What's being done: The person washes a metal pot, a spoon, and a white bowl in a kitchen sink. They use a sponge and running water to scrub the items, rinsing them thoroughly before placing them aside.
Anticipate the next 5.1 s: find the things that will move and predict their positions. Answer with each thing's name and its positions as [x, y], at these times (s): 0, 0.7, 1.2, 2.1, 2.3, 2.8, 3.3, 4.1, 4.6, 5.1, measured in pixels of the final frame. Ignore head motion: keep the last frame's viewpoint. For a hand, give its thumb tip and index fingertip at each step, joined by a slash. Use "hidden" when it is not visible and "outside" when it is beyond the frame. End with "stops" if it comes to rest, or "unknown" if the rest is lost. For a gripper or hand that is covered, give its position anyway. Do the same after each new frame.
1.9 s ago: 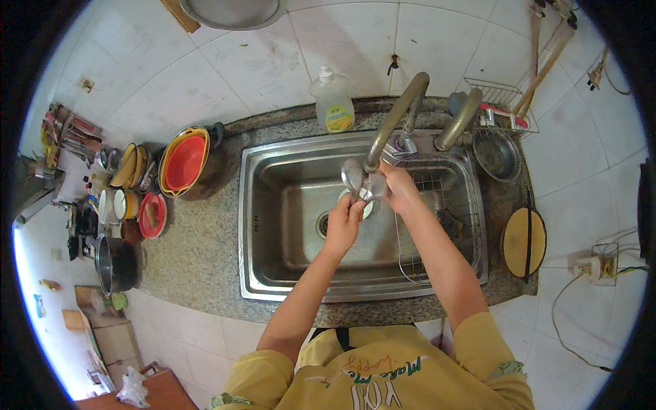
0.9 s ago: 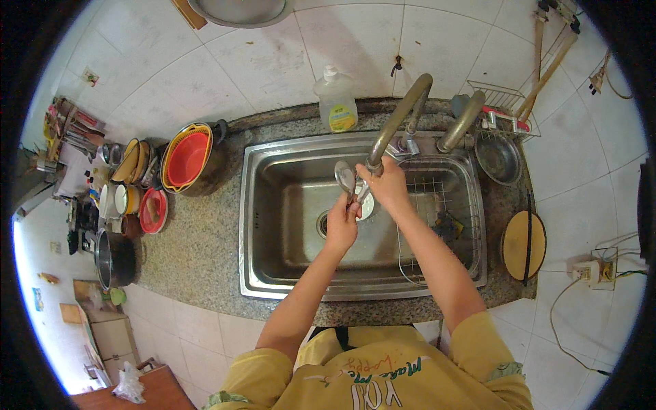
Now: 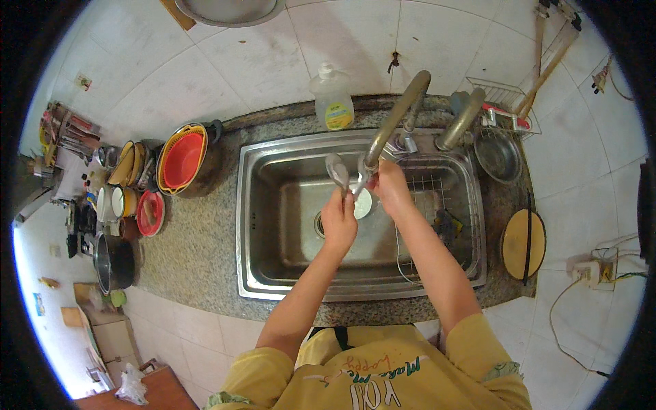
bunch of metal spoons: [348, 181] [345, 180] [358, 184] [359, 191] [357, 186] [364, 186] [348, 186] [354, 190] [348, 182] [356, 195]
left hand: [352, 196]/[351, 197] [348, 193]/[345, 197] [345, 190]/[351, 210] [366, 200]/[365, 201] [364, 195]/[364, 196] [368, 197]/[368, 203] [356, 193]/[359, 193] [357, 194]/[359, 191] [356, 184]/[359, 195] [362, 203]/[366, 207]
right hand: [376, 157]/[375, 167] [361, 167]/[366, 169] [358, 178]/[362, 168] [368, 176]/[368, 170] [372, 170]/[372, 165] [376, 159]/[377, 160] [362, 176]/[363, 170] [368, 168]/[372, 172] [361, 181]/[364, 166] [358, 177]/[364, 166]

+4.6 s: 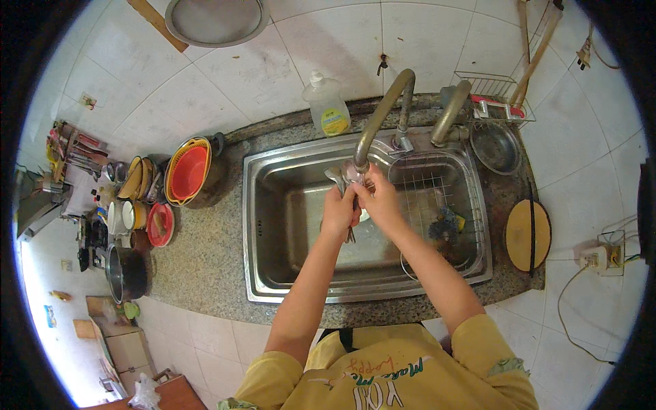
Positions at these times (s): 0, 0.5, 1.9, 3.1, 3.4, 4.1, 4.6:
bunch of metal spoons: [345, 184] [355, 197] [347, 200] [353, 196] [350, 191] [358, 185] [355, 199]
left hand: [353, 186]/[358, 196] [361, 204]/[365, 208] [352, 209]/[350, 203] [360, 202]/[360, 202] [353, 197]/[355, 199] [355, 205]/[349, 191] [355, 203]/[360, 209]
right hand: [358, 182]/[360, 168] [356, 180]/[361, 168] [363, 176]/[366, 170] [362, 165]/[366, 167] [358, 174]/[361, 160] [361, 175]/[360, 167] [355, 183]/[360, 173]

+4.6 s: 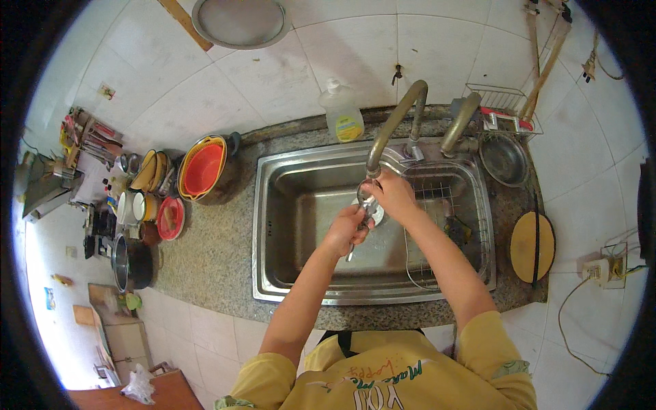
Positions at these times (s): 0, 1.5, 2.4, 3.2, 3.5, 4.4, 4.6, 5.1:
bunch of metal spoons: [365, 204] [372, 200] [376, 192] [363, 192] [361, 199] [369, 198] [370, 198] [368, 204]
left hand: [365, 208]/[370, 214] [368, 193]/[378, 212] [381, 200]/[384, 202] [368, 209]/[370, 202] [367, 220]/[369, 213] [372, 214]/[375, 212] [373, 212]/[377, 211] [371, 210]/[377, 217]
right hand: [366, 189]/[372, 179] [372, 179]/[370, 179] [378, 171]/[375, 168] [368, 188]/[369, 172] [369, 195]/[376, 184] [375, 180]/[384, 177] [378, 178]/[380, 172] [368, 181]/[367, 174]

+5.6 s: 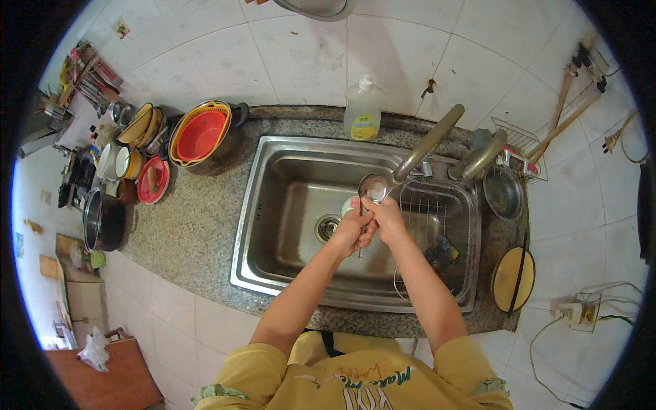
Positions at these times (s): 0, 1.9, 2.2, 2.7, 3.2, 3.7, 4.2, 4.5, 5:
bunch of metal spoons: [369, 195] [393, 207] [394, 212] [393, 197] [390, 213] [397, 201] [374, 201] [374, 193] [379, 200]
left hand: [371, 209]/[374, 222] [392, 199]/[394, 193] [380, 187]/[379, 183] [395, 195]/[400, 197] [376, 168]/[388, 176] [392, 197]/[403, 206] [369, 197]/[378, 207] [373, 208]/[379, 219] [385, 199]/[390, 206]
right hand: [364, 197]/[366, 200] [406, 222]/[409, 224] [405, 225]/[407, 228] [398, 216]/[401, 214] [393, 219]/[389, 227] [398, 199]/[392, 214] [387, 186]/[374, 192] [370, 185]/[369, 181] [383, 169]/[380, 174]

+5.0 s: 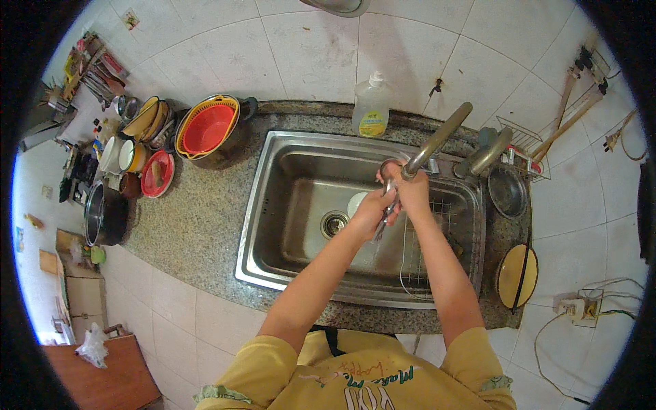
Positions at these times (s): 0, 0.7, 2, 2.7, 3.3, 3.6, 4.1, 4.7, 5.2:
bunch of metal spoons: [388, 195] [391, 198] [393, 194] [391, 195] [402, 203] [380, 200] [362, 205] [386, 189] [351, 197]
left hand: [394, 194]/[399, 202] [389, 219]/[395, 222] [361, 200]/[372, 175] [373, 201]/[382, 178] [387, 216]/[386, 217] [357, 217]/[359, 225] [345, 218]/[352, 208] [377, 208]/[380, 216] [357, 190]/[359, 183]
right hand: [393, 164]/[390, 170] [389, 184]/[389, 173] [421, 179]/[405, 172] [400, 183]/[399, 189] [425, 187]/[422, 194] [396, 177]/[391, 176] [368, 185]/[366, 182] [397, 177]/[380, 176] [360, 228]/[353, 229]

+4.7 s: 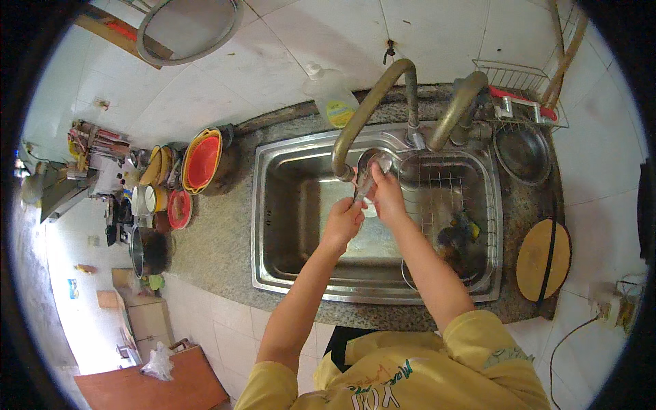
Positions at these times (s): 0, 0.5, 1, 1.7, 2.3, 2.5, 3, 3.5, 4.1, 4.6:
bunch of metal spoons: [367, 180] [337, 195] [312, 207] [168, 208] [135, 222] [139, 220] [147, 216] hidden hidden hidden
small white bowl: [369, 205] [369, 205] [371, 197] [399, 191] [403, 177] [410, 184] [403, 199] [398, 207] [361, 201] [354, 191]
left hand: [360, 203]/[365, 210] [330, 191]/[331, 183] [300, 245]/[299, 223] [163, 232]/[159, 217] [127, 224]/[127, 224] [131, 219]/[130, 221] [139, 214]/[138, 215] [141, 210]/[144, 211] [113, 214]/[114, 212] [269, 236]/[276, 223]
right hand: [376, 164]/[362, 166] [373, 218]/[368, 219] [379, 208]/[376, 212] [425, 201]/[431, 199] [430, 182]/[444, 183] [428, 191]/[441, 193] [420, 203]/[432, 206] [420, 212]/[428, 215] [401, 198]/[407, 205] [394, 193]/[398, 183]

